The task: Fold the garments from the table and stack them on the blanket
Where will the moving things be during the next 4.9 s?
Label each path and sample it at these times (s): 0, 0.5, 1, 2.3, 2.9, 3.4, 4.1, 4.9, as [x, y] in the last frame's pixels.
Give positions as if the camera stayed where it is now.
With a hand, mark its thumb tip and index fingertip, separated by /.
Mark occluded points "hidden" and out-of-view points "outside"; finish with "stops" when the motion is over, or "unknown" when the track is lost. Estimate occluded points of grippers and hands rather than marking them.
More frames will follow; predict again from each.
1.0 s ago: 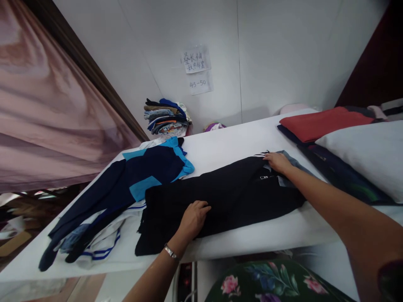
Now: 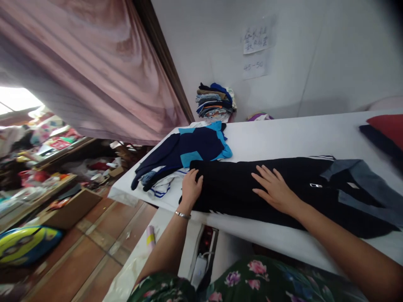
black top with white stripes and grey collar: [274, 191] [266, 191] [267, 190] [308, 193] [307, 193] [300, 194] [300, 193] [311, 191]
right hand: [254, 190]/[249, 175] [245, 200]/[243, 188] [245, 202]/[242, 190] [279, 169]/[270, 170] [280, 169]/[270, 171] [275, 173]/[272, 169] [306, 175]/[304, 165] [357, 179]/[363, 161]

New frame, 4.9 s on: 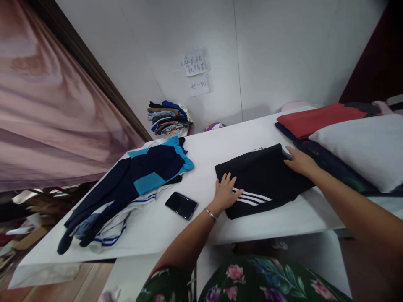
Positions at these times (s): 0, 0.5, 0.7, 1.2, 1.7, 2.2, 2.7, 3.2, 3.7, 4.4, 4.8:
left hand: [242, 190]/[236, 177] [228, 163]/[226, 160] [228, 163]/[226, 164] [225, 162]/[225, 165] [225, 162]/[225, 166] [223, 162]/[224, 163] [224, 163]/[224, 165] [225, 163]/[225, 165] [238, 192]/[236, 182] [230, 206]/[238, 199] [254, 211]/[252, 198]
right hand: [282, 161]/[282, 147] [260, 170]/[258, 159] [263, 178]/[264, 168] [260, 159]/[260, 151] [263, 157]/[263, 151] [252, 156]/[251, 153] [252, 153]/[255, 154] [260, 161]/[257, 156] [309, 193]/[296, 179] [305, 192]/[288, 184] [293, 196]/[284, 187]

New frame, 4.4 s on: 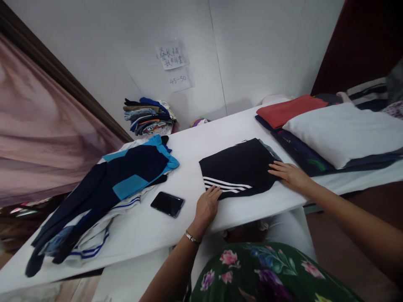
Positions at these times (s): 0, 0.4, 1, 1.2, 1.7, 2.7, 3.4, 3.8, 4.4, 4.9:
left hand: [215, 199]/[223, 191] [237, 200]/[235, 188] [238, 186]/[237, 185] [236, 185]/[237, 184] [242, 188]/[238, 185] [238, 190]/[237, 188] [235, 188]/[237, 187] [236, 191]/[238, 190] [235, 185]/[230, 174] [232, 171]/[224, 162]
right hand: [281, 178]/[267, 172] [270, 183]/[263, 175] [272, 178]/[259, 174] [267, 182]/[257, 173] [264, 180]/[254, 172] [268, 178]/[256, 175] [267, 181]/[255, 175] [270, 183]/[258, 178] [249, 166]/[250, 155] [243, 156]/[246, 146]

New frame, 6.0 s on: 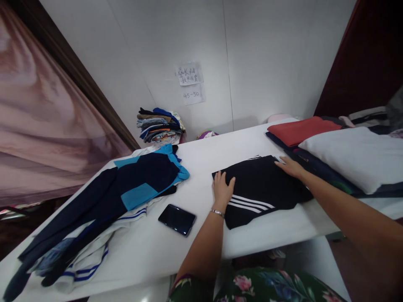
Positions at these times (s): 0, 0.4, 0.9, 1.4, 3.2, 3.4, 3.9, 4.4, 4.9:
black top with white stripes and grey collar: [257, 189] [258, 190] [250, 192] [246, 192] [254, 190] [258, 189] [250, 187] [246, 190] [246, 190]
left hand: [233, 178]/[225, 173] [223, 179]/[217, 174] [215, 183]/[209, 177] [214, 183]/[208, 175] [241, 226]/[240, 212] [237, 218]/[239, 210] [232, 217]/[236, 208] [221, 223]/[232, 208] [222, 225]/[232, 210]
right hand: [274, 162]/[278, 158] [279, 170]/[285, 165] [270, 175]/[273, 164] [238, 174]/[239, 166] unknown

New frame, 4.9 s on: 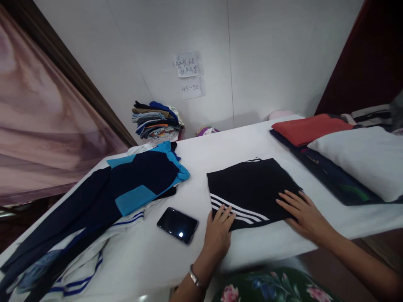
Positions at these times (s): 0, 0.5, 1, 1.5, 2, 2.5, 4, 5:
left hand: [226, 231]/[236, 214] [223, 229]/[236, 213] [225, 229]/[236, 214] [246, 198]/[237, 185] unknown
right hand: [289, 215]/[274, 202] [293, 212]/[279, 204] [293, 211]/[281, 203] [286, 203]/[273, 188] [247, 165]/[246, 162] [245, 166]/[248, 167] [248, 162]/[250, 164] [260, 165]/[258, 160]

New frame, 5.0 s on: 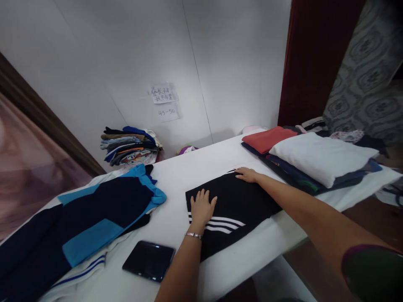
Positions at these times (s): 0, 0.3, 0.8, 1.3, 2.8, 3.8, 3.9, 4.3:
black top with white stripes and grey collar: [230, 210] [230, 205] [234, 205] [233, 204] [233, 201] stops
left hand: [215, 197]/[209, 191] [216, 197]/[210, 191] [199, 193]/[198, 189] [197, 199]/[188, 195] [209, 238]/[209, 242] [200, 243]/[204, 240] [199, 244]/[204, 240] [208, 249]/[205, 235]
right hand: [236, 176]/[234, 172] [242, 186]/[240, 179] [269, 184]/[267, 178] [258, 190]/[259, 178] [240, 222]/[230, 216] [247, 231]/[237, 219] [249, 233]/[239, 221] [253, 228]/[243, 220]

